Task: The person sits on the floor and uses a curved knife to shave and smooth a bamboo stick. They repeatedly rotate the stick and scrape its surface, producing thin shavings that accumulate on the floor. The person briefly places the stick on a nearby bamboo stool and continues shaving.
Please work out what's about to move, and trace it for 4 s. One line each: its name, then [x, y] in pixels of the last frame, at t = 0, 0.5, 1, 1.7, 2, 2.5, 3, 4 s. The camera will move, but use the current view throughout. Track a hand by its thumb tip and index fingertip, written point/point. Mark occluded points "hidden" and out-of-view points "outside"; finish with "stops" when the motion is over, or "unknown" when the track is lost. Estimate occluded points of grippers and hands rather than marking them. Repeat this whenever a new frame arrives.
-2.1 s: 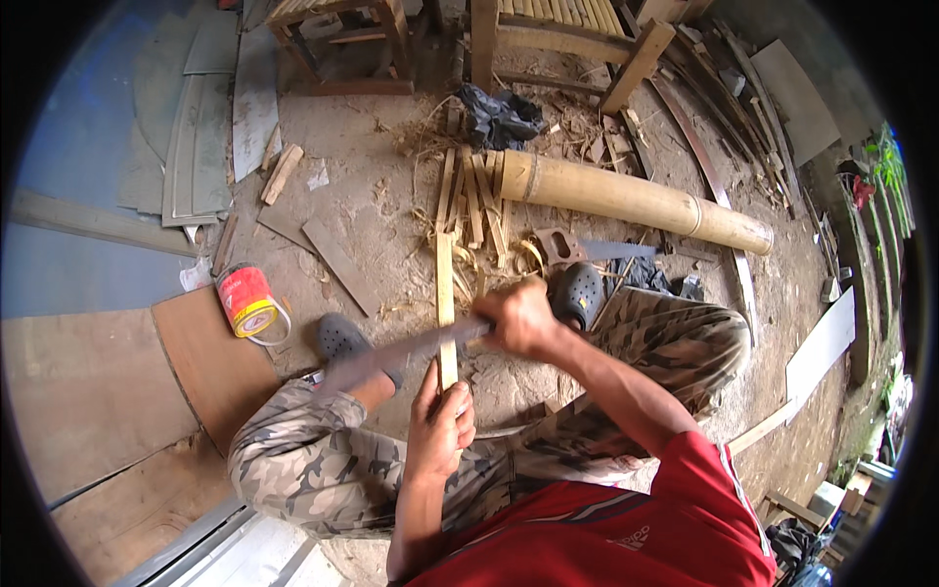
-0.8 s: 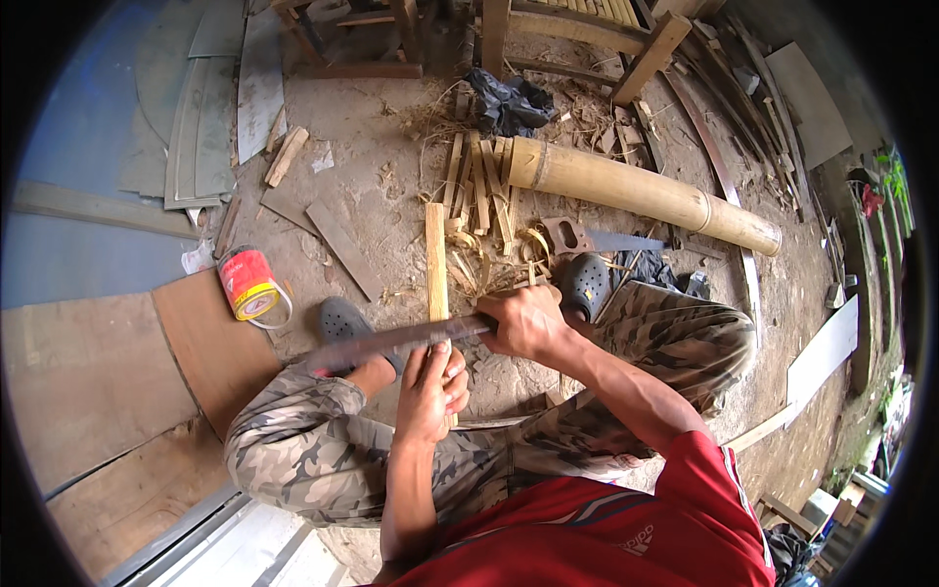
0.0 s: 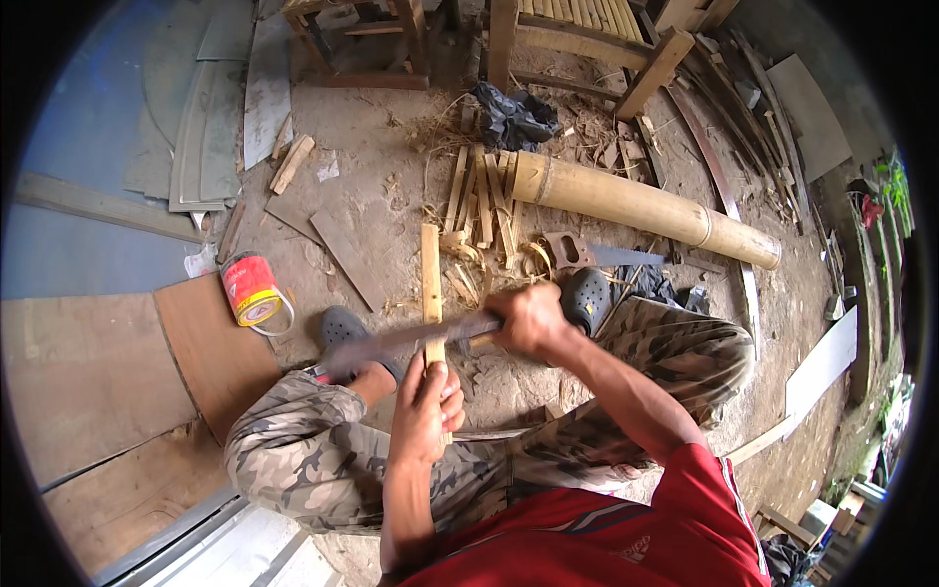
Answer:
flat bamboo stick: [433, 320] [440, 336] [440, 335] [423, 338] [432, 326] [446, 340] [442, 340] [441, 348]
long curved knife: [437, 333] [454, 314] [460, 286] [503, 212] [419, 353] [451, 269] [440, 329] [450, 331]
left hand: [441, 360]/[445, 350] [451, 360]/[452, 336] [457, 377]/[454, 345] [433, 389]/[427, 352] [446, 376]/[436, 350] [454, 391]/[444, 364] [452, 380]/[438, 350] [450, 388]/[431, 361]
right hand: [496, 325]/[496, 314] [491, 321]/[495, 308] [504, 302]/[502, 296] [537, 246]/[540, 247] [480, 334]/[487, 327] [503, 275]/[511, 283] [495, 309]/[506, 308] [499, 298]/[508, 299]

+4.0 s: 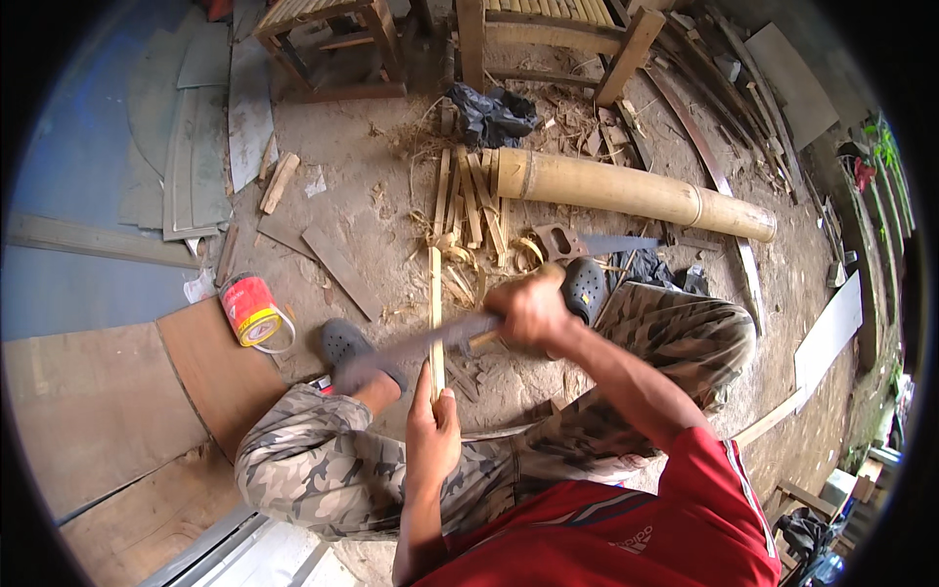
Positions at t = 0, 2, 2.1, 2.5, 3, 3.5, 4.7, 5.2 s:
flat bamboo stick: [437, 351] [434, 354] [434, 351] [418, 337] [422, 340] [428, 343] [437, 356] [432, 354]
long curved knife: [446, 333] [464, 251] [476, 236] [425, 302] [418, 363] [434, 310] [472, 237] [430, 331]
left hand: [449, 390]/[429, 365] [446, 398]/[428, 373] [445, 402]/[426, 375] [418, 372]/[439, 374] [415, 370]/[443, 370] [424, 368]/[441, 386] [429, 393]/[446, 407] [436, 384]/[444, 380]
right hand: [491, 296]/[501, 297] [509, 279]/[516, 275] [516, 261]/[521, 258] [478, 314]/[496, 313] [468, 346]/[474, 335] [494, 303]/[500, 299] [519, 251]/[522, 250] [483, 329]/[487, 329]

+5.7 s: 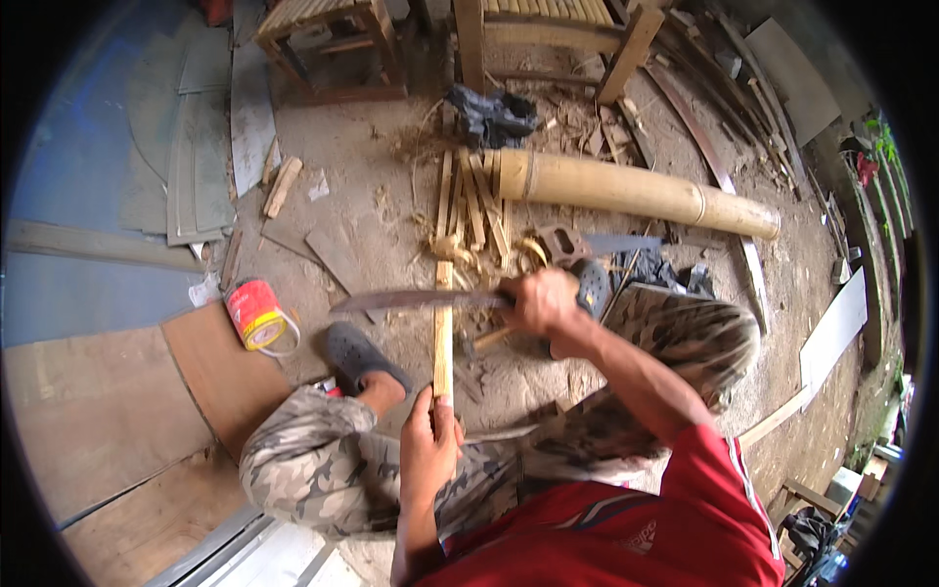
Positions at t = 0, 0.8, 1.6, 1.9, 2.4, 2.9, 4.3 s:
flat bamboo stick: [443, 360] [427, 350] [384, 315] [370, 316] [370, 339] [370, 318] [385, 314]
long curved knife: [448, 298] [427, 369] [465, 264] [470, 264] [497, 245] [478, 269] [408, 295]
left hand: [445, 400]/[451, 392] [434, 393]/[438, 386] [402, 352]/[410, 342] [423, 327]/[423, 322] [270, 362]/[288, 341] [314, 308]/[344, 314] [365, 304]/[386, 319]
right hand: [499, 298]/[508, 301] [484, 351]/[488, 344] [474, 324]/[503, 332] [478, 340]/[486, 340] [480, 290]/[484, 296] [475, 303]/[484, 314] [423, 327]/[438, 340]

